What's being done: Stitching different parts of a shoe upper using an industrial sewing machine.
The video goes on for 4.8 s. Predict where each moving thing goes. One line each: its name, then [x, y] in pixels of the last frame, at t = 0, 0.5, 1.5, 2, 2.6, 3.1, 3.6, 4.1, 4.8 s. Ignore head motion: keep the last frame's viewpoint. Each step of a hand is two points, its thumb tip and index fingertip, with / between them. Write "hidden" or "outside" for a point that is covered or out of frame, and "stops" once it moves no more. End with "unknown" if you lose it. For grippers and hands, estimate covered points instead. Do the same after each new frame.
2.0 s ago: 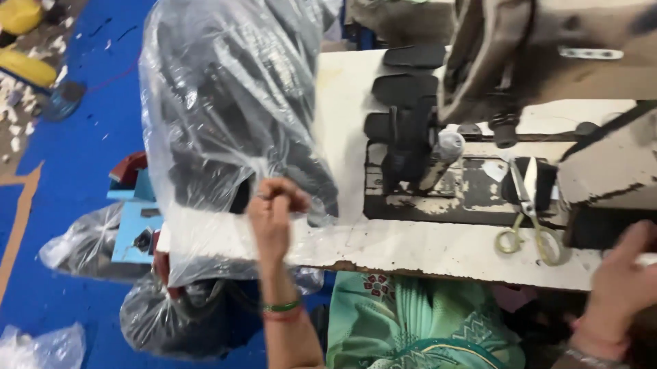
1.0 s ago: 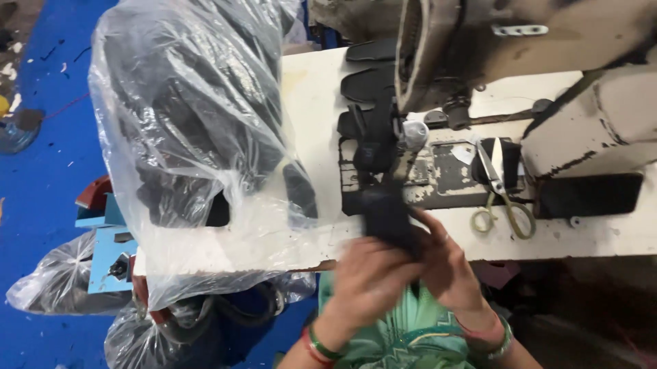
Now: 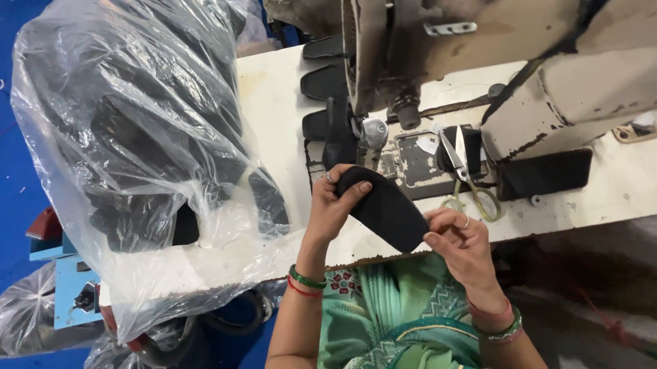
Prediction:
black fabric shoe tongue piece: [382, 209] [355, 152] [354, 140] [354, 134] [350, 111] [342, 119] [331, 142] [328, 141] [333, 154]
left hand: [367, 184]/[368, 177] [344, 134]/[341, 128] [354, 170]/[344, 144] [357, 174]/[342, 139] [354, 154]/[338, 118] [363, 155]/[330, 120] [345, 161]/[343, 144] [347, 162]/[345, 144] [320, 169]/[297, 153]
right hand: [426, 236]/[430, 227] [386, 192]/[391, 188] [572, 122]/[571, 116] [615, 117]/[618, 109] [429, 211]/[431, 197] [407, 219]/[406, 207] [360, 163]/[348, 163] [358, 164]/[352, 166] [368, 155]/[361, 165]

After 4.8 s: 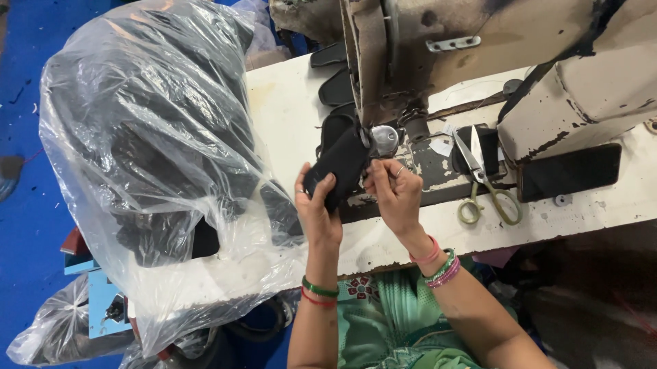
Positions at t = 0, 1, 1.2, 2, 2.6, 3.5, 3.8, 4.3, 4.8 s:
black fabric shoe tongue piece: [338, 167] [350, 154] [339, 145] [334, 164] stops
black fabric shoe tongue piece: [278, 211] [278, 211] [278, 211] [280, 205] [281, 202] [380, 261] [393, 248] [392, 239] [399, 216]
left hand: [329, 178]/[306, 163] [358, 179]/[333, 170] [345, 167]/[318, 155] [296, 193]/[299, 195] [295, 218]/[265, 220] [356, 284]/[346, 237] [362, 237]/[361, 217] [375, 231]/[369, 208] [383, 192]/[382, 179]
right hand: [377, 162]/[370, 172] [410, 160]/[413, 148] [513, 127]/[516, 121] unknown

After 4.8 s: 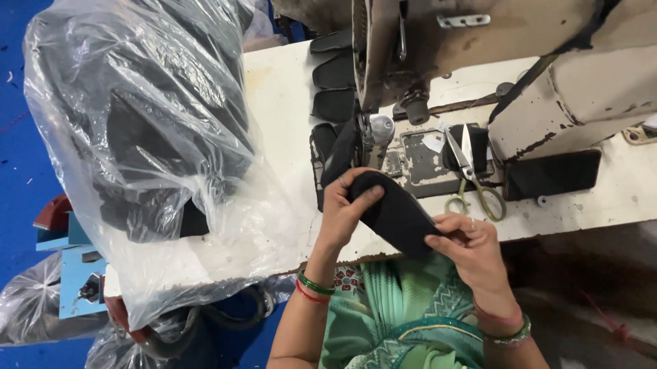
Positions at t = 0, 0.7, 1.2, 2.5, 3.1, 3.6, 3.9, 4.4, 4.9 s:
black fabric shoe tongue piece: [393, 214] [351, 155] [345, 152] [348, 141] [337, 121] [325, 135] [322, 139] [328, 145] [322, 150]
left hand: [380, 189]/[379, 176] [348, 125]/[346, 112] [355, 169]/[350, 151] [362, 171]/[348, 131] [356, 147]/[342, 109] [359, 163]/[327, 125] [346, 159]/[343, 143] [349, 160]/[342, 140] [311, 159]/[276, 139]
right hand: [431, 239]/[436, 230] [376, 181]/[386, 178] [369, 181]/[389, 162] outside [419, 215]/[420, 205] [381, 207]/[380, 197] [362, 165]/[349, 165] [361, 162]/[352, 167] [366, 149]/[360, 165]

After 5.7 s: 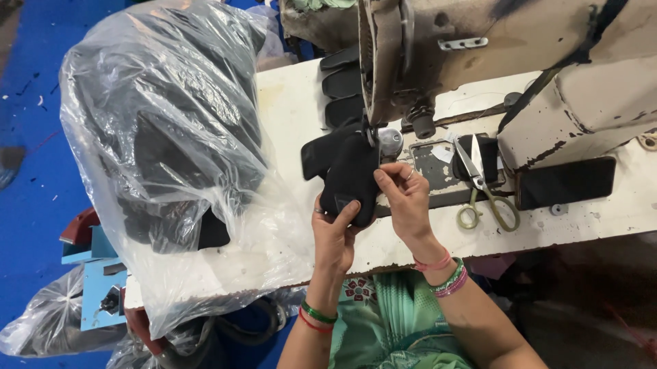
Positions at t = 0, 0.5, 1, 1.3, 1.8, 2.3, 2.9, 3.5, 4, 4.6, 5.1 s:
black fabric shoe tongue piece: [350, 179] [353, 167] [343, 144] [338, 129] [348, 144] stops
black fabric shoe tongue piece: [211, 230] [211, 230] [211, 230] [211, 230] [211, 230] [211, 230] [213, 230] [220, 279] [361, 248] [389, 257] [400, 216]
left hand: [356, 203]/[340, 189] [363, 189]/[345, 177] [351, 164]/[328, 149] [347, 151]/[325, 135] [323, 166]/[309, 150] [306, 274]/[314, 261] [230, 237]/[218, 223] [200, 272]/[206, 267] [320, 245]/[307, 213] [373, 244]/[358, 219] [386, 198]/[378, 183]
right hand: [379, 176]/[378, 171] [383, 160]/[405, 142] [568, 127]/[578, 123] [635, 124]/[653, 118] [399, 282]/[387, 273] unknown

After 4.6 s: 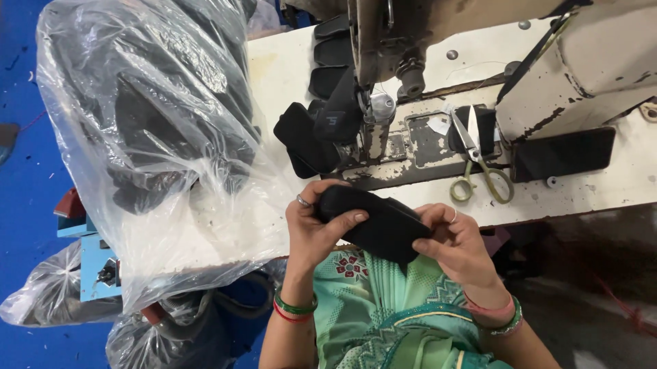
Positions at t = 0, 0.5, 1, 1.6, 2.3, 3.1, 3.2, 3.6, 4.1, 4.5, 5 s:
black fabric shoe tongue piece: [374, 223] [387, 185] [345, 137] [344, 136] [343, 125] [342, 106] [341, 104] [329, 128] [326, 136] [323, 133] [336, 146]
left hand: [361, 214]/[346, 190] [375, 169]/[367, 155] [343, 112]/[334, 101] [360, 157]/[346, 132] [359, 159]/[345, 122] [353, 137]/[339, 100] [353, 135]/[336, 101] [361, 154]/[334, 119] [352, 149]/[347, 130] [314, 143]/[270, 130] [330, 162]/[319, 146]
right hand: [415, 244]/[424, 226] [429, 201]/[436, 201] [377, 164]/[391, 159] [419, 159]/[424, 140] [652, 88]/[655, 78] [406, 216]/[402, 208] [405, 217]/[402, 209] [387, 197]/[382, 183] [366, 143]/[362, 155] [365, 131]/[364, 150] [364, 143]/[360, 150]

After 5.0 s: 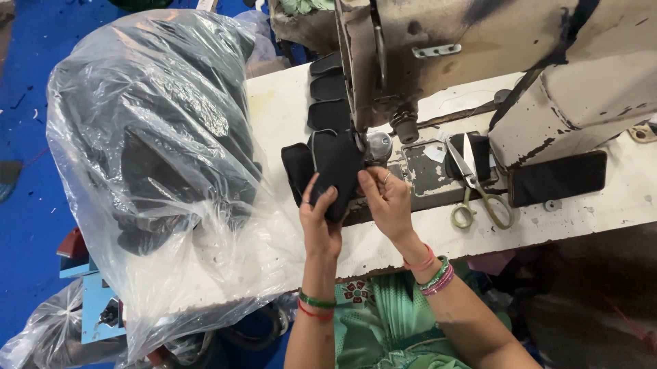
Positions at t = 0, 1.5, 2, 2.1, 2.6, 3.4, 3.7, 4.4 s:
black fabric shoe tongue piece: [337, 174] [332, 135] [337, 143] stops
black fabric shoe tongue piece: hidden hidden hidden hidden hidden [407, 230] [421, 246] [380, 197]
left hand: [331, 189]/[321, 172] [345, 155]/[312, 134] [290, 262]/[297, 232] [256, 285]/[265, 273] [244, 213]/[216, 209] [403, 265]/[398, 252] [411, 229]/[401, 215] [365, 167]/[361, 163]
right hand: [365, 170]/[361, 177] [623, 121]/[633, 110] unknown

